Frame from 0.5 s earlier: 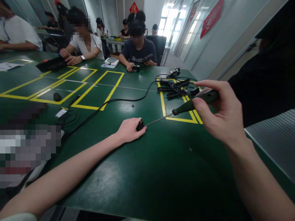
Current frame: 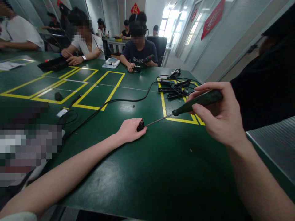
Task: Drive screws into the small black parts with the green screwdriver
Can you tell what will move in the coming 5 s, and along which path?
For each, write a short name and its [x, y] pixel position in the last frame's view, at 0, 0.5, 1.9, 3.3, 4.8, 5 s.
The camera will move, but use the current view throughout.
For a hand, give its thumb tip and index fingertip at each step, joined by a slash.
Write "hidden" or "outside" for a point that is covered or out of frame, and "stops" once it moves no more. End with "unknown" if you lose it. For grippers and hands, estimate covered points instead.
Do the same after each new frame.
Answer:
green screwdriver: [192, 105] [193, 104] [199, 106] [192, 104] [190, 102] [189, 102]
right hand: [189, 106]/[196, 92] [188, 107]/[198, 90] [194, 106]/[207, 88] [187, 107]/[201, 80] [187, 108]/[201, 81] [185, 109]/[199, 79]

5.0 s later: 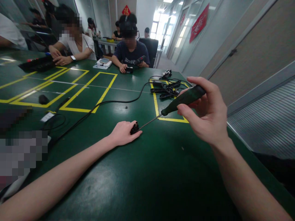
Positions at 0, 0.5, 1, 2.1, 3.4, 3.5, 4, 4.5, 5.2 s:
green screwdriver: [177, 103] [178, 103] [176, 104] [172, 100] [168, 104] [167, 104] [168, 105] stops
right hand: [174, 110]/[185, 81] [173, 110]/[186, 81] [177, 105]/[182, 81] [163, 93]/[175, 90] [169, 98]/[168, 88] [166, 98]/[171, 89] [164, 95]/[172, 92] [163, 95]/[177, 94] [170, 99]/[173, 94]

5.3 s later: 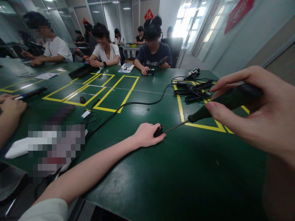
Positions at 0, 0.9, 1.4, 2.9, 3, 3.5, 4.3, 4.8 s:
green screwdriver: [206, 110] [209, 109] [209, 111] [207, 108] [207, 108] [212, 108] [206, 107] [206, 108]
right hand: [204, 101]/[210, 94] [214, 98]/[217, 98] [208, 102]/[215, 103] [202, 97]/[211, 95] [205, 95]/[214, 94] [214, 93]/[223, 95] [203, 95]/[214, 99] [205, 96]/[211, 100]

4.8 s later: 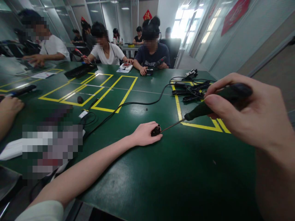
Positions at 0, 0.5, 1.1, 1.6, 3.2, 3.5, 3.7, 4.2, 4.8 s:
green screwdriver: [203, 109] [208, 109] [206, 110] [207, 111] [207, 108] [213, 110] [216, 111] [216, 112] [214, 114]
small black part: [156, 130] [156, 130] [156, 130] [156, 130] [156, 132] [155, 131] [152, 126] [113, 98] [105, 99]
left hand: [161, 136]/[159, 134] [162, 136]/[159, 134] [162, 135]/[159, 134] [162, 135]/[159, 134] [161, 139]/[158, 134] [160, 137]/[156, 134] [156, 132]/[151, 130] [119, 100]/[116, 100] [105, 107]/[95, 94]
right hand: [201, 96]/[207, 101] [210, 98]/[214, 100] [198, 95]/[212, 103] [200, 99]/[212, 104] [197, 98]/[210, 94] unknown

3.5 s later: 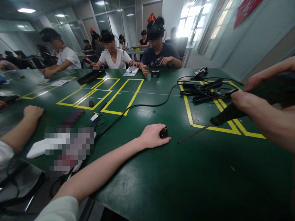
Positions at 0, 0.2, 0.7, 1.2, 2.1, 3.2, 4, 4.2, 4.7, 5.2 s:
green screwdriver: [228, 111] [232, 112] [231, 113] [230, 115] [217, 118] [214, 119] [213, 121] [216, 120] [229, 113] [225, 108]
small black part: [164, 133] [160, 128] [121, 101] [114, 102] [104, 103] [104, 104] [164, 125] [166, 130] [166, 133] [166, 134]
left hand: [169, 139]/[164, 136] [165, 134]/[159, 132] [126, 102]/[124, 103] [113, 109]/[104, 97] [108, 108]/[102, 101] [110, 107]/[105, 101] [172, 132]/[165, 125] [173, 141]/[170, 129] [172, 143]/[169, 135] [172, 141]/[170, 136]

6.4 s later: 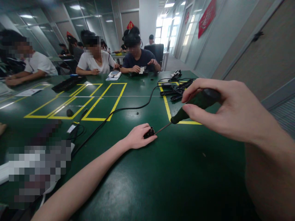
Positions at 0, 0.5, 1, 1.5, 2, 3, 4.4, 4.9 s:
green screwdriver: [186, 110] [186, 109] [185, 107] [187, 106] [186, 105] [184, 103] [176, 97] [174, 96]
left hand: [157, 137]/[152, 137] [157, 139]/[153, 137] [156, 138]/[149, 136] [157, 138]/[149, 136] [156, 138]/[149, 136] [154, 134]/[146, 135] [155, 134]/[146, 135] [153, 132]/[146, 134]
right hand: [181, 107]/[188, 109] [176, 103]/[189, 110] [178, 98]/[186, 105] [186, 101]/[187, 102] [184, 98]/[187, 99] [183, 99]/[187, 96] [177, 92]/[171, 73] [175, 90]/[168, 69]

